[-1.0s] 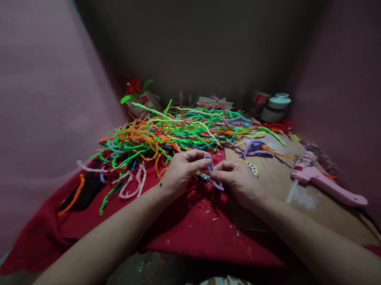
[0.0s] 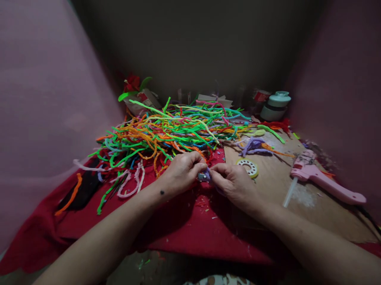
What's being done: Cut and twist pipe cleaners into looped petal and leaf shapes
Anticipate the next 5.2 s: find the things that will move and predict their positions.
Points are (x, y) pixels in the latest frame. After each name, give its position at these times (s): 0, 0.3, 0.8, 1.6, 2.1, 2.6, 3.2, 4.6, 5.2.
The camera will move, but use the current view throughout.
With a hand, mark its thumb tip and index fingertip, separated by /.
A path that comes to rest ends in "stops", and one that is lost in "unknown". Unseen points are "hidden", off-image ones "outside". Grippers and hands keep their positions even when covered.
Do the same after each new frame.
looped purple pipe cleaner: (208, 173) (209, 173) (209, 174) (213, 179) (227, 158) (231, 157) (232, 158) (227, 159) (228, 161)
left hand: (204, 165)/(203, 171) (205, 165)/(202, 172) (206, 162)/(206, 165) (212, 168)/(212, 171) (223, 161)/(220, 165) (221, 159)/(217, 165) (231, 170)/(232, 173) (228, 162)/(224, 168) (228, 163)/(225, 171)
right hand: (210, 172)/(212, 185) (211, 172)/(211, 183) (206, 175)/(210, 182) (209, 183)/(212, 189) (224, 161)/(228, 167) (228, 157)/(236, 166) (231, 158)/(236, 166) (229, 160)/(230, 165) (228, 164)/(231, 167)

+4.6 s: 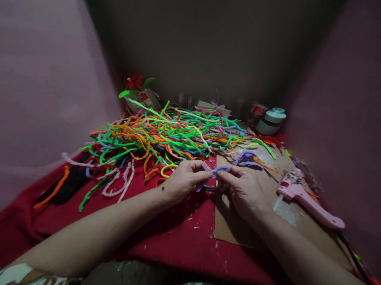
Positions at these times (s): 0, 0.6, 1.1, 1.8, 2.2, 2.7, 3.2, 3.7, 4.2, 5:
right hand: (218, 172)/(219, 177) (217, 175)/(219, 179) (217, 178)/(218, 185) (215, 178)/(218, 185) (216, 181)/(217, 187) (216, 171)/(217, 181) (219, 170)/(220, 183) (215, 174)/(214, 172) (224, 165)/(226, 176) (214, 175)/(215, 180)

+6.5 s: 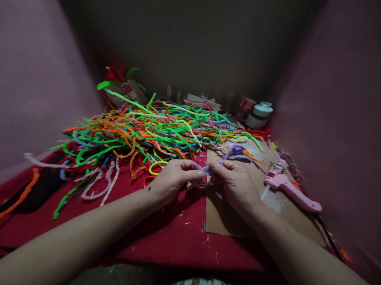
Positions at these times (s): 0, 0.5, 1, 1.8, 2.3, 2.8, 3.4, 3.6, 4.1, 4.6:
looped purple pipe cleaner: (206, 169) (207, 169) (205, 169) (208, 170) (212, 170) (214, 169) (208, 175) (209, 174) (211, 169) (213, 164)
left hand: (206, 174)/(202, 179) (203, 174)/(201, 177) (199, 174)/(198, 177) (203, 175)/(201, 177) (202, 170)/(203, 175) (202, 184)/(199, 187) (201, 170)/(205, 195) (202, 180)/(202, 195) (205, 184)/(198, 195) (204, 181)/(199, 191)
right hand: (210, 162)/(209, 173) (215, 159)/(212, 172) (213, 163)/(213, 179) (203, 172)/(205, 181) (206, 173)/(210, 181) (205, 174)/(211, 184) (207, 176)/(207, 178) (206, 175)/(207, 181) (215, 161)/(218, 177) (207, 167)/(208, 172)

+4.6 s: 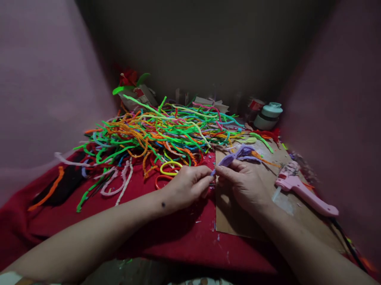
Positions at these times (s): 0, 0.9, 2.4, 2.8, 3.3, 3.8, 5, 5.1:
looped purple pipe cleaner: (222, 164) (210, 176) (238, 148) stops
left hand: (214, 181)/(209, 190) (211, 170)/(210, 175) (246, 140)/(245, 142) (220, 166)/(211, 176) (204, 200)/(203, 200) (197, 180)/(202, 178) (174, 137)/(180, 130) (173, 138)/(180, 131)
right hand: (217, 167)/(218, 172) (206, 181)/(215, 189) (203, 201)/(204, 208) (208, 199)/(222, 211) (206, 198)/(212, 215) (205, 200)/(218, 219) (208, 194)/(216, 212) (208, 194)/(216, 212)

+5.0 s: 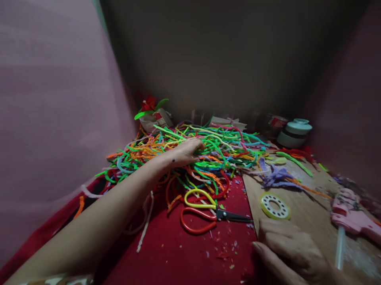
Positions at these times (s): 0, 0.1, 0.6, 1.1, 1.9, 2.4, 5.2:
left hand: (197, 159)/(203, 151) (196, 160)/(203, 152) (197, 157)/(196, 156) (196, 162)/(198, 160) (210, 160)/(209, 161) (225, 89)/(227, 83) (163, 155)/(165, 158)
right hand: (259, 240)/(276, 270) (259, 240)/(277, 271) (261, 242)/(280, 276) (261, 248)/(282, 282) (258, 243)/(276, 277) (256, 243)/(271, 275) unknown

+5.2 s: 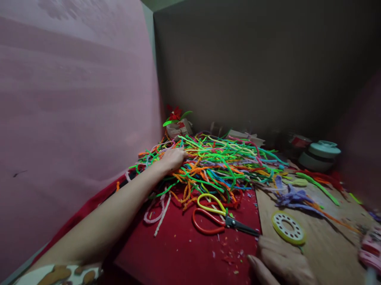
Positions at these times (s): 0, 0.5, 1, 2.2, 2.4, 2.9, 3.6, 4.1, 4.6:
long lavender pipe cleaner: (194, 156) (192, 155) (187, 155) (194, 145) (230, 164) (252, 183) (213, 169) (206, 175) (210, 171)
left hand: (183, 158)/(185, 161) (182, 152)/(184, 152) (175, 151)/(176, 151) (181, 154)/(180, 154) (228, 193)/(224, 194) (248, 194)/(246, 202) (217, 162)/(223, 167) (197, 153)/(202, 156) (205, 156)/(208, 155)

